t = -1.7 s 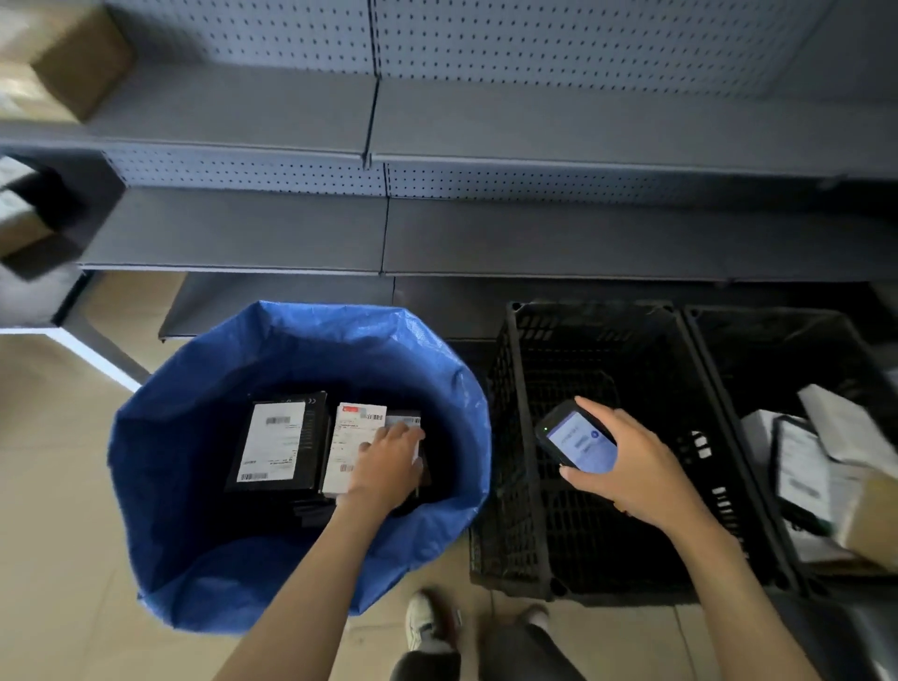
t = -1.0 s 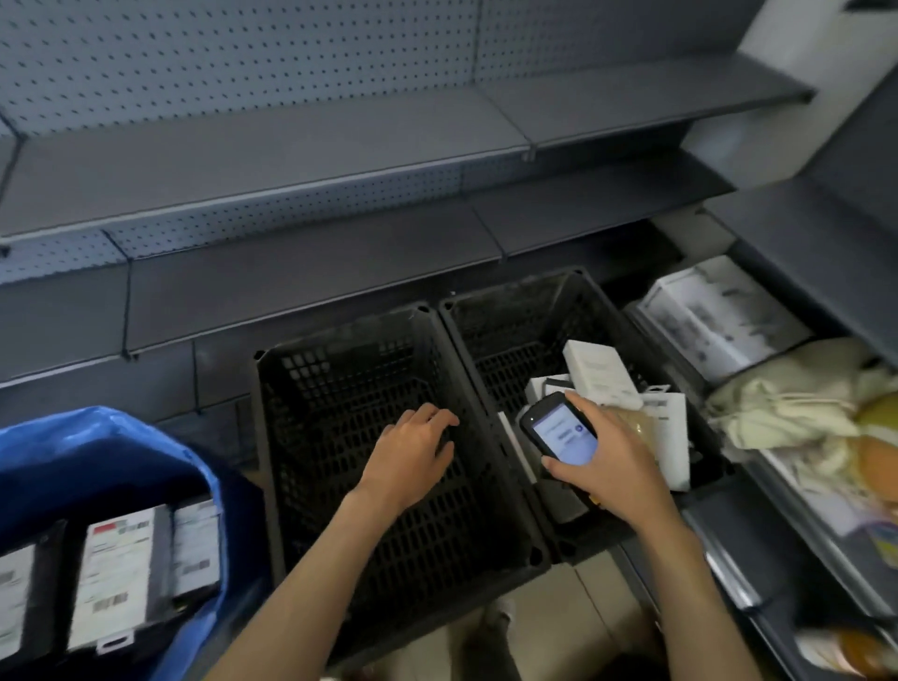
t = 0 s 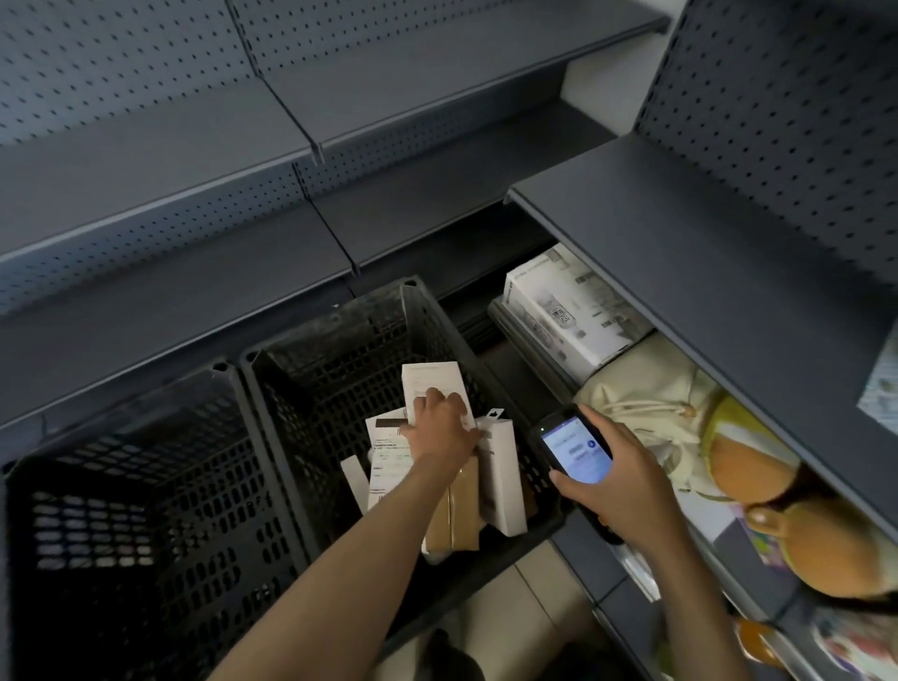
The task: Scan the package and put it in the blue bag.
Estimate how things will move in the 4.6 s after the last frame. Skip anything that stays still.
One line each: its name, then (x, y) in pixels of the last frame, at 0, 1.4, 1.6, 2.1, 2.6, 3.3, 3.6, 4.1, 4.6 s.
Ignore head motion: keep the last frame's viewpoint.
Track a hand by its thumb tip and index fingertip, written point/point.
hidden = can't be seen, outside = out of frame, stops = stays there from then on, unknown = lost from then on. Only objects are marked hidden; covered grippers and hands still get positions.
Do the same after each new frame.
black handheld scanner: (575, 452) (219, 491) (90, 550) outside outside (32, 658) (34, 640) outside outside
flat white box with shipping label: (435, 396) (116, 461) (29, 530) outside outside outside outside outside outside
left hand: (475, 430)/(464, 417) (142, 509)/(101, 494) (5, 594)/outside outside outside outside outside outside outside
right hand: (555, 477)/(581, 406) (160, 519)/(223, 449) (39, 546)/(83, 522) outside outside outside/(31, 624) outside/(35, 605) (2, 680)/outside (20, 670)/outside

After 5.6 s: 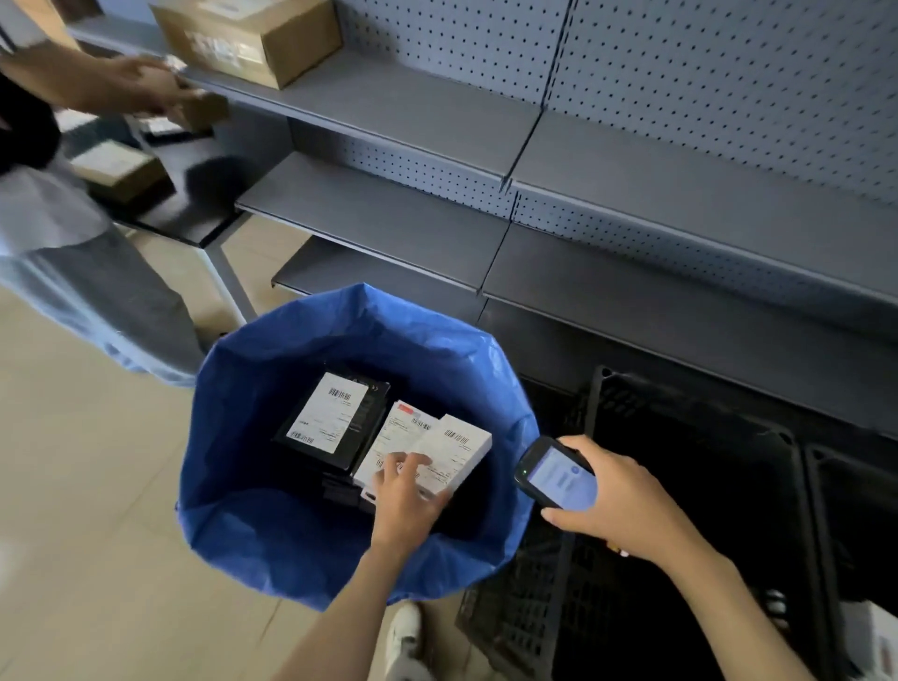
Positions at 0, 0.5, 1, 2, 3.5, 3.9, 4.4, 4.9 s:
black handheld scanner: (558, 477) (559, 481) (554, 504) (604, 548) outside outside outside outside
left hand: (450, 492)/(429, 465) (472, 496)/(449, 476) (451, 496)/(434, 463) (444, 502)/(458, 487) outside outside outside outside
right hand: (544, 518)/(552, 448) (539, 517)/(553, 453) (532, 543)/(551, 475) (572, 580)/(604, 519) outside outside outside outside

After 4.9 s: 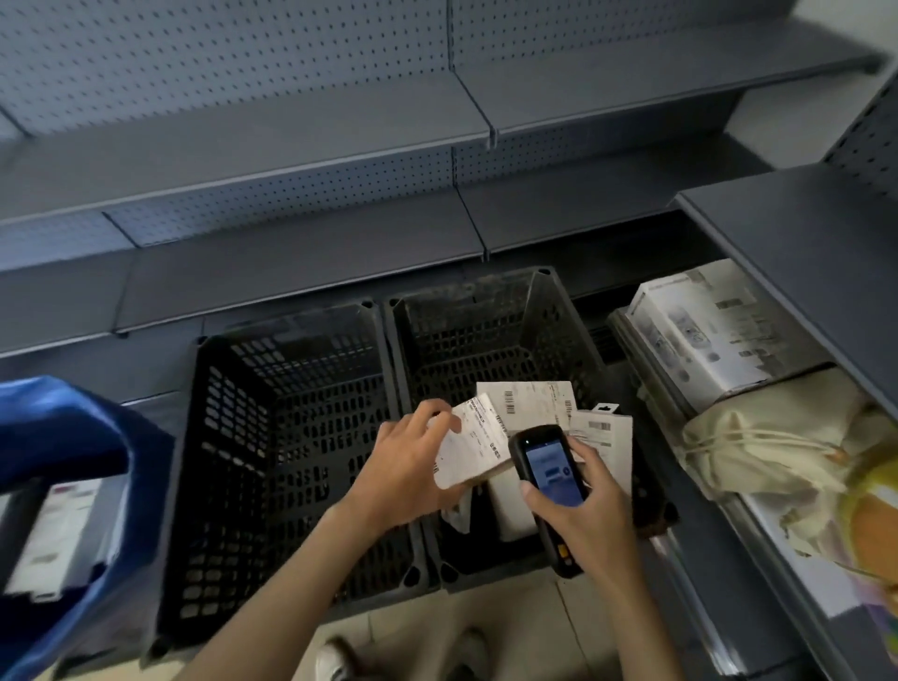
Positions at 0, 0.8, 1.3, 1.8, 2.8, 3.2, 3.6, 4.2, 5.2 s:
black handheld scanner: (550, 477) (485, 476) (488, 476) (470, 441) (235, 422) (48, 473) (33, 501) (81, 508) (132, 518)
small brown taped box: (469, 441) (416, 476) (415, 481) (357, 448) (97, 459) outside (38, 511) (87, 495) (107, 513)
left hand: (472, 492)/(459, 427) (403, 522)/(389, 469) (405, 524)/(397, 473) (342, 499)/(333, 455) (93, 516)/(63, 476) outside (45, 544)/(20, 531) (111, 534)/(81, 525) (66, 532)/(73, 508)
right hand: (521, 491)/(551, 440) (460, 496)/(488, 446) (464, 493)/(491, 444) (458, 483)/(466, 400) (243, 476)/(202, 377) (43, 526)/(30, 431) (8, 548)/(39, 461) (52, 550)/(94, 471) (91, 561)/(148, 480)

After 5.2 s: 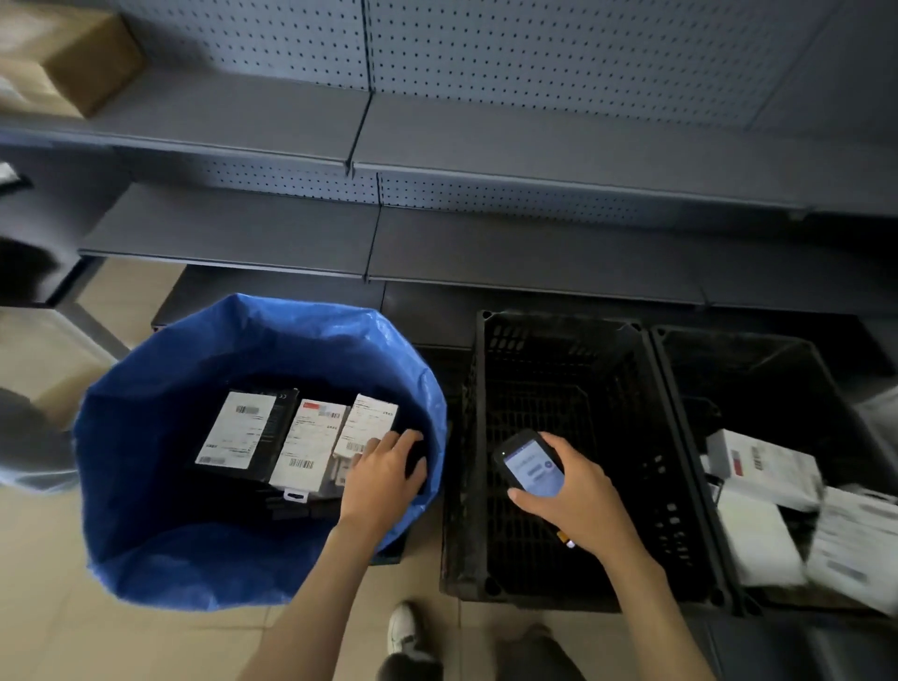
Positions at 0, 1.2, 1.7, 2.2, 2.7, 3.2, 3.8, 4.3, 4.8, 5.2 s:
black handheld scanner: (533, 469) outside outside outside (829, 458) (675, 433) (661, 457) (610, 441) (484, 454) (422, 430)
white box with red-marked label: (765, 469) (765, 467) (746, 467) (756, 446) (701, 380) (512, 376) (490, 397) (432, 405) (293, 442) (287, 428)
left hand: (422, 457)/(418, 437) (768, 493)/(772, 463) (746, 488)/(756, 455) (763, 461)/(778, 428) (692, 413)/(711, 372) (491, 418)/(500, 382) (465, 436)/(475, 405) (424, 469)/(414, 432) (314, 491)/(274, 479) (297, 466)/(271, 456)
right hand: (510, 497)/(532, 438) outside outside outside (804, 478)/(821, 420) (676, 474)/(663, 390) (672, 499)/(637, 407) (612, 487)/(590, 399) (492, 496)/(464, 413) (424, 470)/(410, 399)

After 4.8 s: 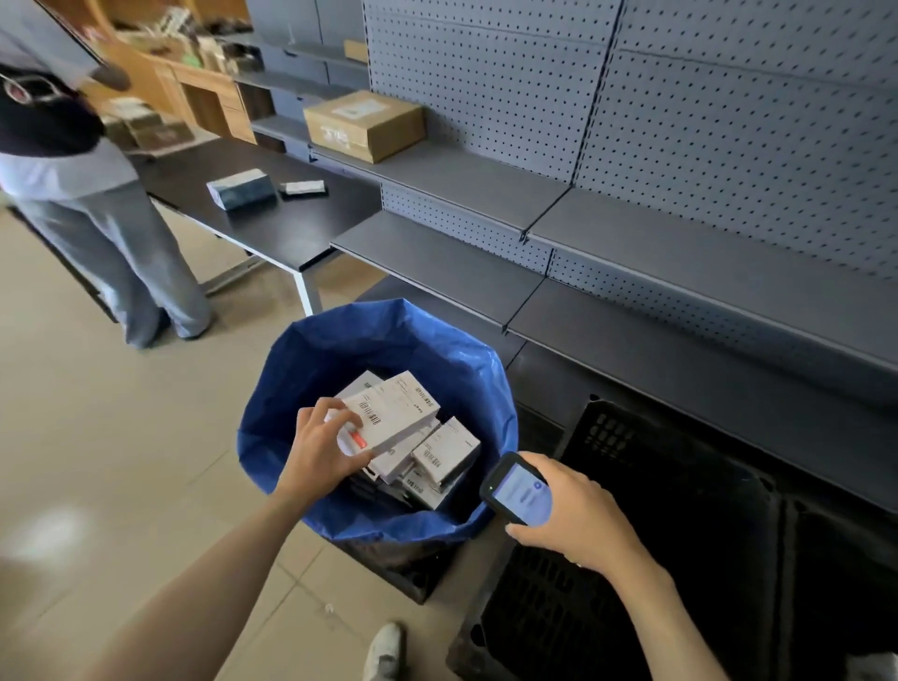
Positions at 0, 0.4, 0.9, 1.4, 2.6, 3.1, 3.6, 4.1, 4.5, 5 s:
black handheld scanner: (518, 493) (478, 449) (476, 444) (489, 463) outside outside outside outside outside outside
white box with red-marked label: (386, 413) (390, 410) (406, 418) (406, 434) stops
slim white box with hang tab: outside outside outside outside outside outside outside outside (875, 678) outside
left hand: (381, 453)/(361, 429) (381, 438)/(368, 421) (401, 449)/(387, 431) (389, 460)/(384, 433) (658, 566)/(669, 538) (803, 659)/(820, 639) outside outside outside outside
right hand: (507, 529)/(518, 452) (464, 480)/(482, 421) (453, 471)/(482, 418) (465, 491)/(496, 436) outside/(820, 661) outside outside outside outside outside

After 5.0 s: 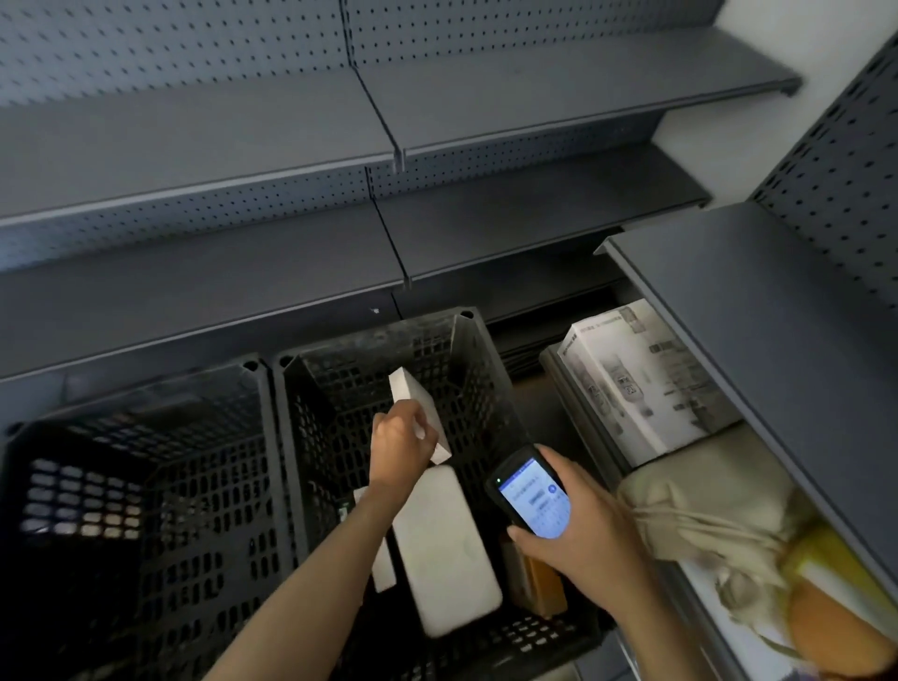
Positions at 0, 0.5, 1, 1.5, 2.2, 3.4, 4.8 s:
black handheld scanner: (532, 496) (410, 598) (375, 641) (356, 597) (380, 563) (167, 585) outside
slim white box with hang tab: (420, 414) (339, 429) (296, 554) (301, 570) (293, 556) (102, 542) outside
left hand: (424, 434)/(421, 429) (284, 495)/(304, 476) (209, 659)/(247, 641) outside/(264, 625) (242, 658)/(253, 604) (10, 658)/(29, 593) outside
right hand: (511, 538)/(537, 448) (363, 651)/(423, 536) (332, 674)/(387, 575) (331, 630)/(352, 558) (353, 604)/(377, 525) (178, 641)/(144, 510) outside

